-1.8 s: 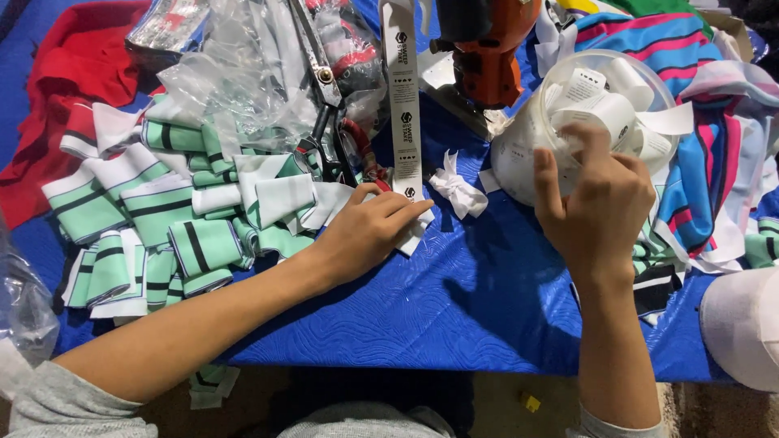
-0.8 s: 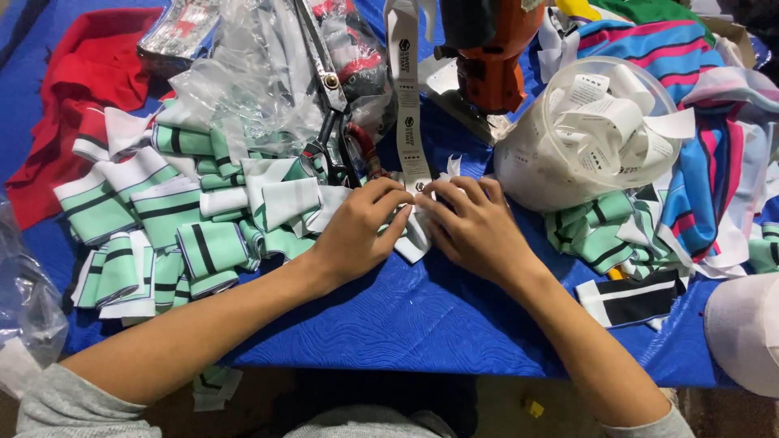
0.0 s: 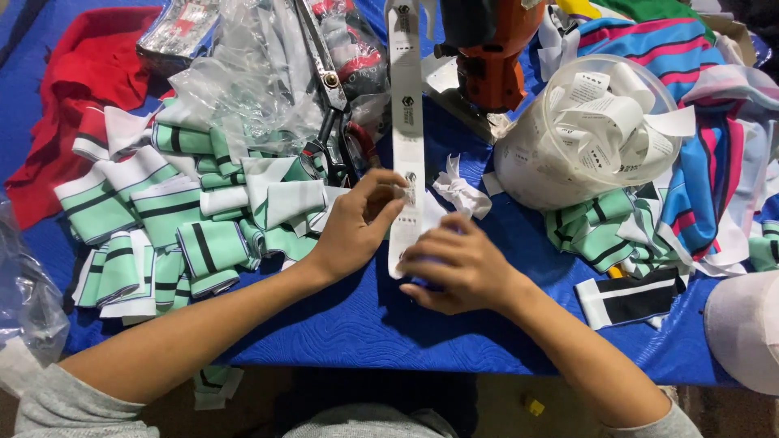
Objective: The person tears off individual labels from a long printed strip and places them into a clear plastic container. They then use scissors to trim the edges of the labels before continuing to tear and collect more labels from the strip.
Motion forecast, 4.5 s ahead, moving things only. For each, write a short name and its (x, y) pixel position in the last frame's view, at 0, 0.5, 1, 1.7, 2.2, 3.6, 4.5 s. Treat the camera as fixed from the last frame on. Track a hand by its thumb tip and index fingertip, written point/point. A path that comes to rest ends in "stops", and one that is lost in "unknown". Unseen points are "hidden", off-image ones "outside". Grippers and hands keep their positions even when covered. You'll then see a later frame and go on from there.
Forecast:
long white printed label strip: (408, 140) (407, 143) (438, 163) (416, 142) (418, 145) (415, 141) (412, 139)
small thread snips wrapped in white cloth: (460, 192) (460, 178) (482, 178) (461, 216) (453, 224) stops
left hand: (401, 199)/(409, 184) (411, 211)/(414, 177) (446, 303)/(465, 269) (410, 210)/(422, 177) (419, 224)/(432, 191) (422, 232)/(437, 200) (420, 222)/(435, 187)
right hand: (400, 286)/(400, 274) (459, 190)/(464, 166) (484, 175)/(473, 187) (462, 204)/(454, 232) (450, 219)/(431, 235) (448, 217)/(430, 235) (448, 217)/(427, 228)

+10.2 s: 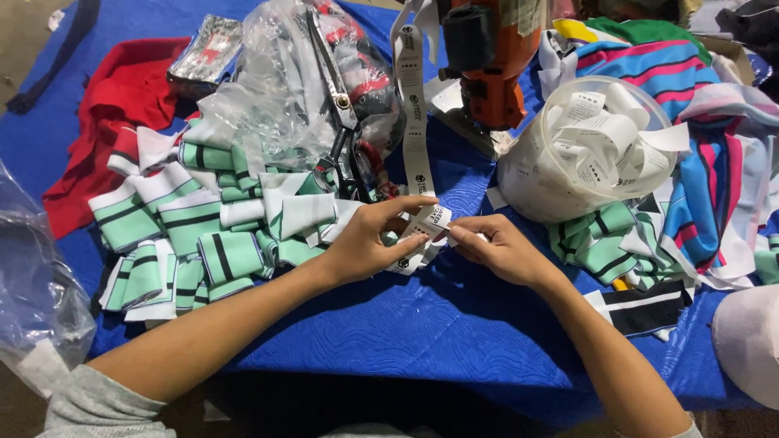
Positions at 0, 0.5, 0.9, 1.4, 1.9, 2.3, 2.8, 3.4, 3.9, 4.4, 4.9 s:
left hand: (425, 236)/(440, 197) (426, 237)/(438, 195) (427, 237)/(439, 193) (426, 238)/(437, 191) (424, 231)/(430, 196) (428, 232)/(424, 226) (426, 232)/(429, 200) (426, 231)/(426, 192) stops

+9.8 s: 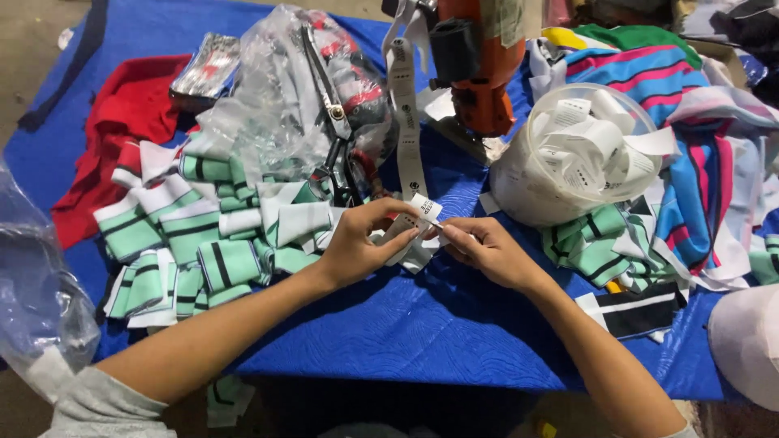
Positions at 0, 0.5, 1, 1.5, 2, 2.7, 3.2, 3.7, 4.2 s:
left hand: (417, 230)/(421, 212) (419, 236)/(424, 201) (418, 239)/(425, 202) (416, 232)/(424, 198) (418, 247)/(429, 202) (378, 229)/(394, 161) (361, 223)/(376, 236) (395, 212)/(408, 179) (361, 234)/(365, 245)
right hand: (443, 225)/(426, 246) (443, 223)/(423, 242) (442, 224)/(426, 244) (437, 226)/(426, 253) (439, 233)/(418, 235) (451, 223)/(432, 226) (448, 226)/(424, 219) (450, 223)/(427, 220) (448, 221)/(437, 246)

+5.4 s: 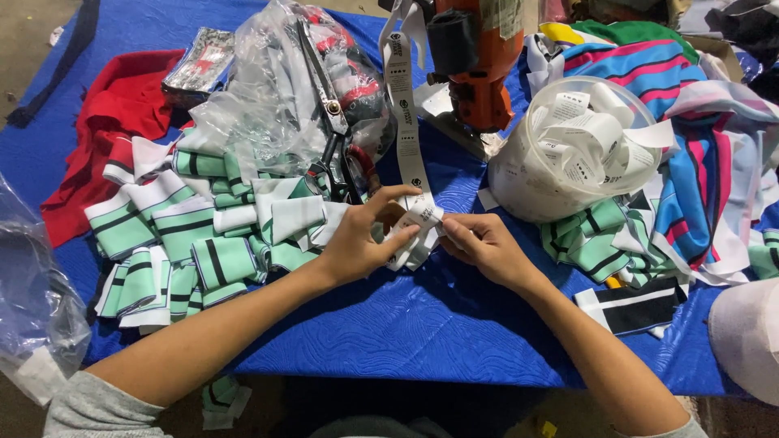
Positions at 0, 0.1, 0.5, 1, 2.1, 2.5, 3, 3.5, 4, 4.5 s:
small thread snips wrapped in white cloth: (447, 226) (456, 231) (466, 223) (446, 224) (445, 231) stops
left hand: (417, 232)/(421, 190) (405, 212)/(412, 178) (410, 216)/(413, 193) (410, 220)/(414, 189) (419, 241)/(429, 205) stops
right hand: (447, 223)/(424, 221) (454, 215)/(431, 232) (464, 205)/(444, 208) (447, 222)/(432, 227) (440, 232)/(421, 223) (440, 231)/(421, 222) (441, 232)/(422, 225) stops

